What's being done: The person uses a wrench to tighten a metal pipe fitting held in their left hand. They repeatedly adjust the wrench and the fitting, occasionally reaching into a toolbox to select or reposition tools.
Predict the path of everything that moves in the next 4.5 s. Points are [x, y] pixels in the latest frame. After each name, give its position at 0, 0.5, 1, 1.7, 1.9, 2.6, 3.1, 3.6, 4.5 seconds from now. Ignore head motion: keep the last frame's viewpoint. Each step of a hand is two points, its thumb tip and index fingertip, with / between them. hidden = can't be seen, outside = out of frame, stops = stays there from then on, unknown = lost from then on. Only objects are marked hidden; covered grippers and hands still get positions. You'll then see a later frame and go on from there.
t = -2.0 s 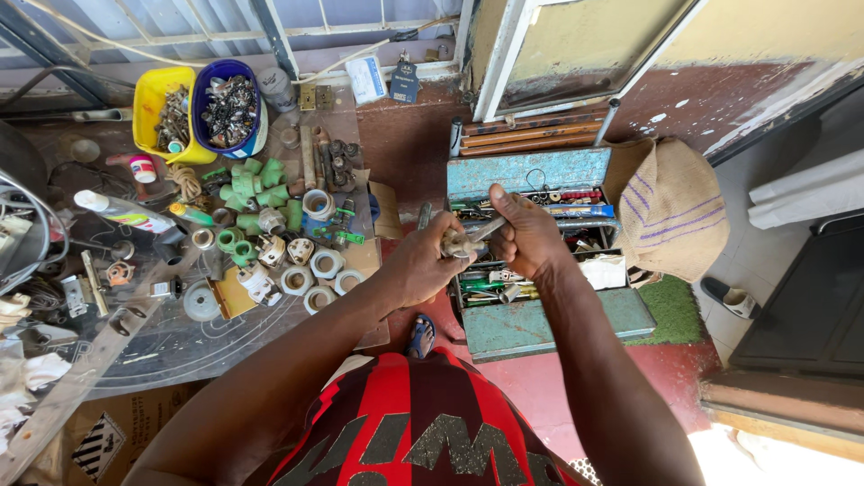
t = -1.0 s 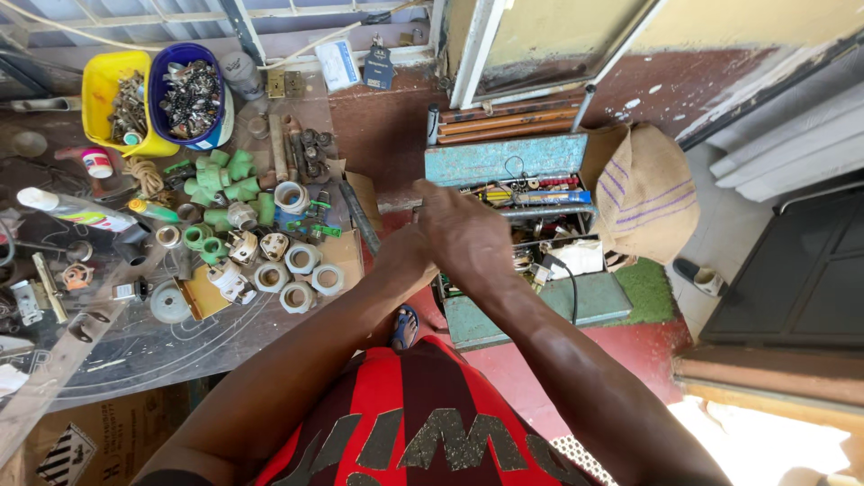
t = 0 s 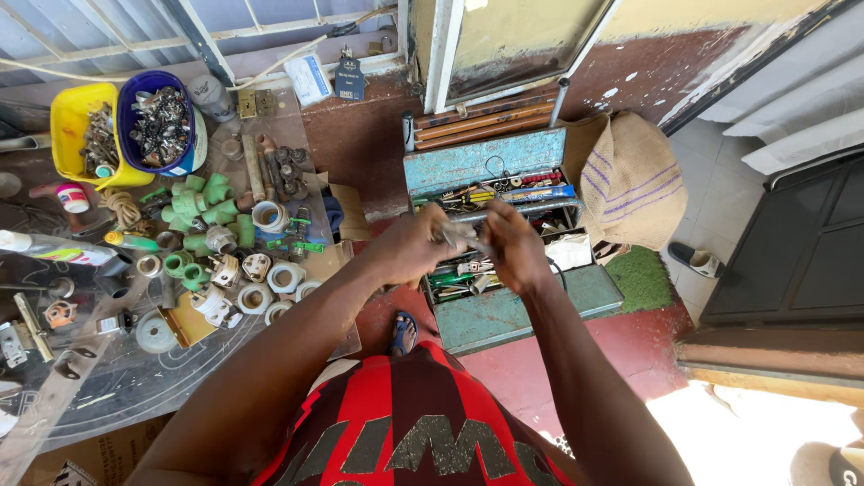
metal wrench: [475, 242] [473, 224] [382, 236] [460, 247] [455, 249] [463, 230] [456, 215] [434, 242] [455, 236]
metal tap with pipe fitting: [440, 238] [433, 242] [428, 250] [421, 262] [421, 266] [434, 247] [433, 250] [408, 270] [453, 266]
left hand: [461, 242]/[445, 230] [457, 261]/[438, 239] [365, 229]/[386, 221] [470, 232]/[444, 230] [469, 231]/[452, 231] [461, 265]/[444, 231] [459, 254]/[450, 229] [454, 219]/[447, 217] [477, 285]/[465, 279]
right hand: [491, 213]/[483, 202] [470, 139]/[477, 165] [347, 234]/[358, 223] [458, 274]/[464, 255] [469, 275]/[465, 265] [448, 191]/[458, 214] [441, 186]/[436, 169] [414, 283]/[385, 265] [397, 194]/[400, 186]

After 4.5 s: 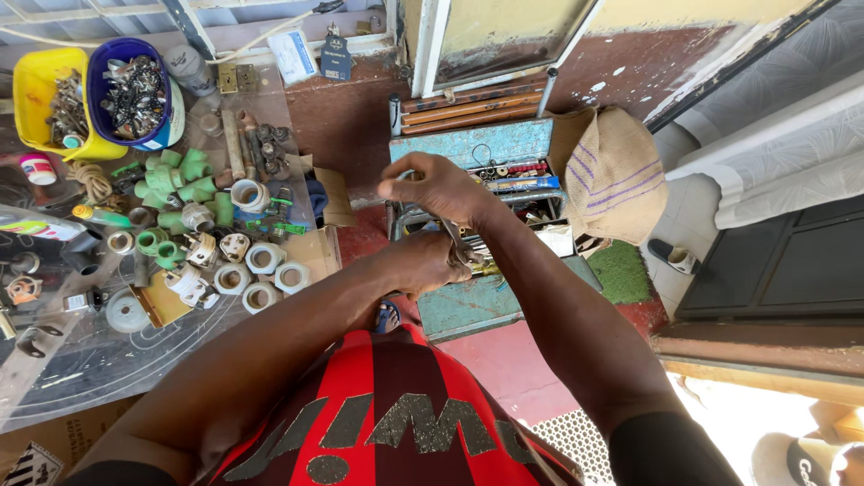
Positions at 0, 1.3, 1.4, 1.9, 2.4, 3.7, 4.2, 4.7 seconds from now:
metal wrench: [445, 224] [451, 216] [450, 214] [446, 224] [471, 225] [442, 224] [462, 214] [356, 226]
metal tap with pipe fitting: [443, 254] [405, 262] [405, 264] [397, 270] [397, 268] [397, 258] stops
left hand: [467, 274]/[455, 268] [449, 240]/[452, 223] [449, 242]/[461, 220] [444, 254]/[449, 246] [436, 243]/[434, 237] [431, 213]/[427, 210] [442, 238]/[437, 223] [424, 237]/[419, 223]
right hand: [389, 181]/[392, 174] [430, 222]/[452, 218] [427, 219]/[442, 220] [433, 231]/[435, 225] [539, 178]/[523, 172] [459, 231]/[455, 224] [486, 184]/[470, 202] [367, 232]/[373, 228]

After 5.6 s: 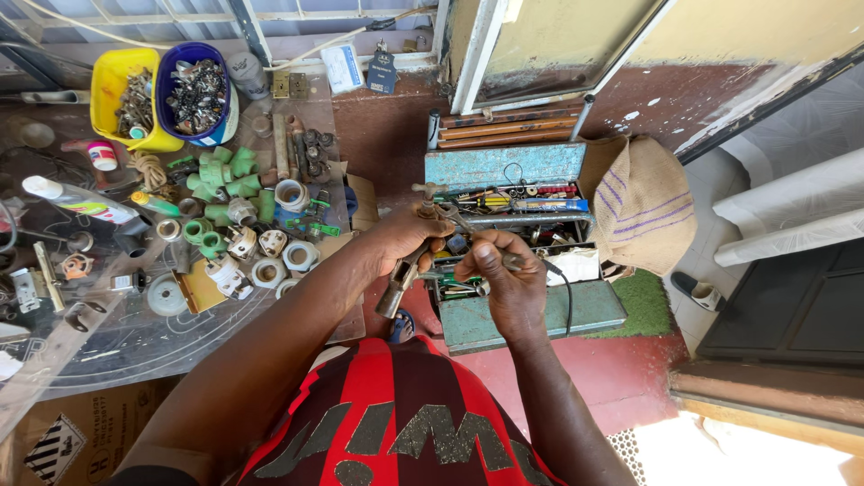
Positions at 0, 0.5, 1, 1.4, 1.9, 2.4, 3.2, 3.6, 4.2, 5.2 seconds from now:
metal wrench: [473, 235] [452, 234] [443, 239] [447, 239] [452, 237] [484, 225] [482, 232] [481, 230] [399, 234] [458, 230]
metal tap with pipe fitting: [412, 255] [413, 254] [420, 251] [422, 250] [424, 253] [429, 255] [430, 256] [426, 257] [405, 283] [437, 275]
left hand: [451, 226]/[446, 230] [443, 224]/[445, 218] [450, 209]/[444, 203] [456, 212]/[444, 218] [459, 214]/[450, 219] [464, 219]/[462, 217] [465, 222]/[464, 211] [464, 223]/[462, 218] [458, 264]/[441, 269] [471, 276]/[463, 261]
right hand: [482, 247]/[475, 241] [444, 251]/[444, 232] [425, 254]/[430, 229] [432, 256]/[434, 235] [448, 245]/[441, 244] [522, 227]/[502, 227] [508, 237]/[493, 236] [511, 229]/[493, 231] [406, 241]/[412, 234] [426, 212]/[442, 217]

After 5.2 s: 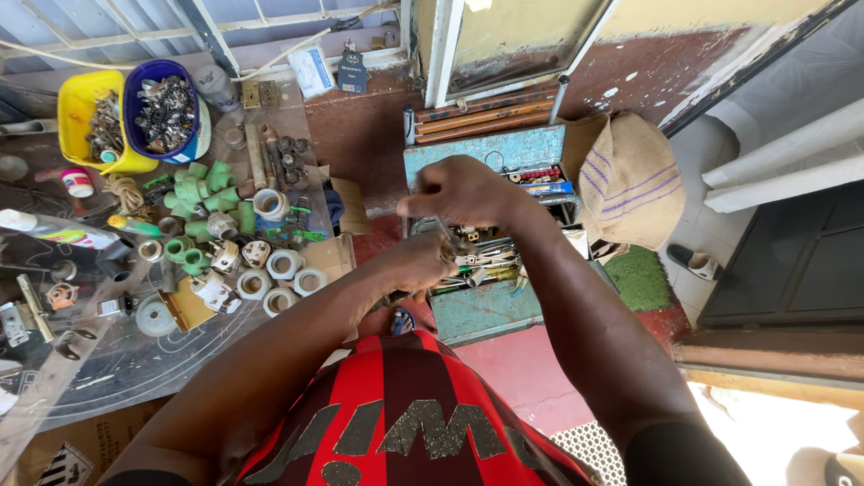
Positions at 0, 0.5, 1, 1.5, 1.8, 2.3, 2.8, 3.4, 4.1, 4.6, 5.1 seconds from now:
metal wrench: [440, 223] [472, 228] [396, 215] [456, 209] [445, 207] [404, 224] [510, 116] [451, 225] [444, 222] [441, 218] [430, 238]
metal tap with pipe fitting: [425, 270] [407, 265] [405, 282] [390, 267] [400, 276] [407, 285] [398, 275] [399, 277] [393, 275] [396, 278] [385, 291]
left hand: [459, 268]/[450, 254] [451, 254]/[445, 256] [451, 268]/[446, 265] [436, 247]/[432, 251] [449, 261]/[444, 265] [456, 283]/[449, 282] [443, 262]/[443, 256] [448, 260]/[444, 262] [445, 259]/[439, 265] [442, 245]/[444, 248] [433, 268]/[431, 263]
right hand: [406, 208]/[423, 211] [494, 237]/[488, 228] [385, 223]/[367, 200] [495, 229]/[493, 230] [457, 203]/[449, 169] [394, 220]/[353, 222] [477, 124]/[477, 125] [432, 235]/[441, 232] [430, 231]/[432, 225] [414, 227]/[436, 231] [409, 252]/[423, 243]

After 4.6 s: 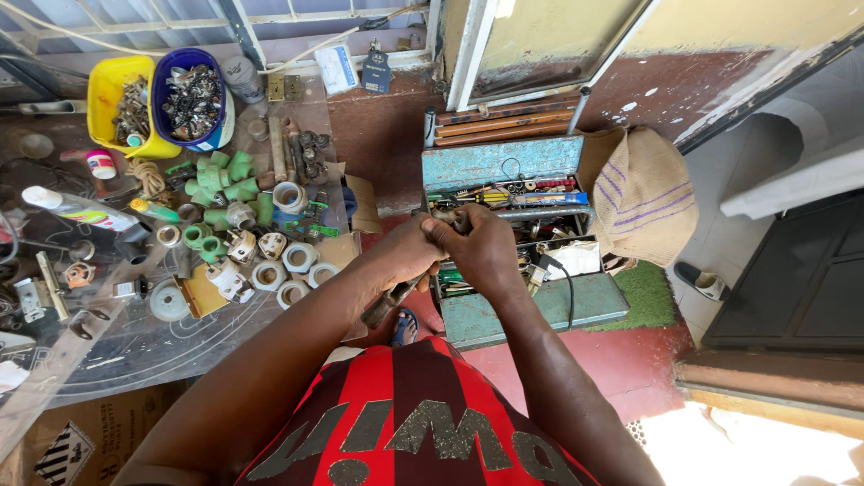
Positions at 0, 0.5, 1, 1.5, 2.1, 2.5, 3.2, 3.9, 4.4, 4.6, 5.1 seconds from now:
metal wrench: [456, 220] [444, 239] [445, 231] [439, 226] [480, 227] [458, 209] [442, 208] [443, 209] [440, 208] [440, 208] [453, 200]
metal tap with pipe fitting: [408, 277] [396, 289] [398, 230] [394, 274] [396, 257] [397, 251] [405, 237] [406, 237] [406, 232] [406, 233] [402, 240]
left hand: [455, 247]/[457, 250] [446, 269]/[443, 264] [427, 237]/[413, 219] [438, 250]/[433, 238] [438, 233]/[431, 227] [434, 217]/[429, 218] [428, 197]/[423, 193] stops
right hand: [429, 227]/[450, 233] [423, 252]/[437, 243] [426, 235]/[435, 237] [443, 235]/[440, 219] [522, 210]/[496, 214] [496, 206]/[471, 202] [471, 221]/[459, 210] [470, 215]/[455, 206] [469, 221]/[455, 212] [470, 216]/[456, 209] [489, 200]/[474, 197]

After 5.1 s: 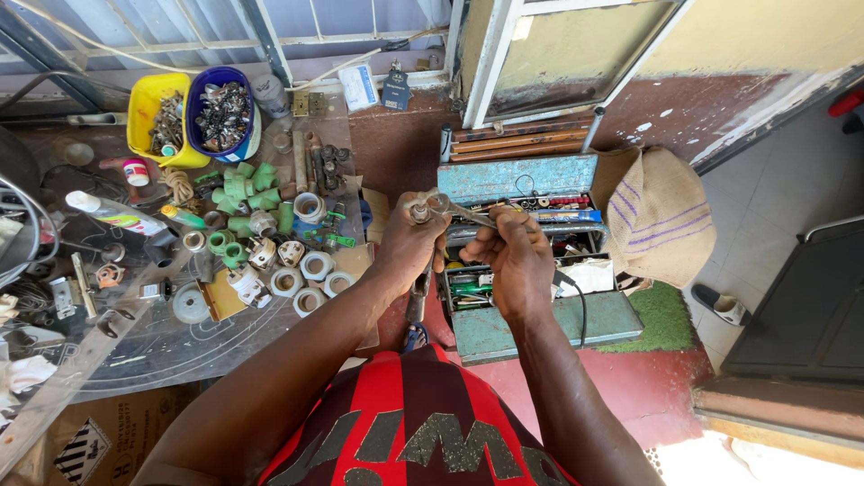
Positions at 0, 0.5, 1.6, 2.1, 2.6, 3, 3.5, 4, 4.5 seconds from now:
metal wrench: [473, 217] [463, 224] [464, 226] [463, 225] [466, 217] [478, 215] [467, 240] [491, 231] hidden
metal tap with pipe fitting: [421, 255] [425, 251] [428, 249] [427, 249] [422, 249] [458, 238] [446, 263] [436, 287] [405, 270]
left hand: [448, 215]/[439, 207] [448, 211]/[439, 206] [454, 208]/[440, 199] [453, 210]/[439, 200] [447, 210]/[436, 205] [481, 256]/[474, 239] [474, 250]/[463, 240] [476, 252]/[472, 250] [438, 239]/[431, 237]
right hand: [508, 218]/[493, 215] [487, 229]/[476, 224] [490, 233]/[477, 228] [490, 234]/[479, 228] [494, 217]/[485, 217] [478, 172]/[475, 180] [444, 250]/[435, 243] [525, 229]/[507, 219] [480, 249]/[472, 248]

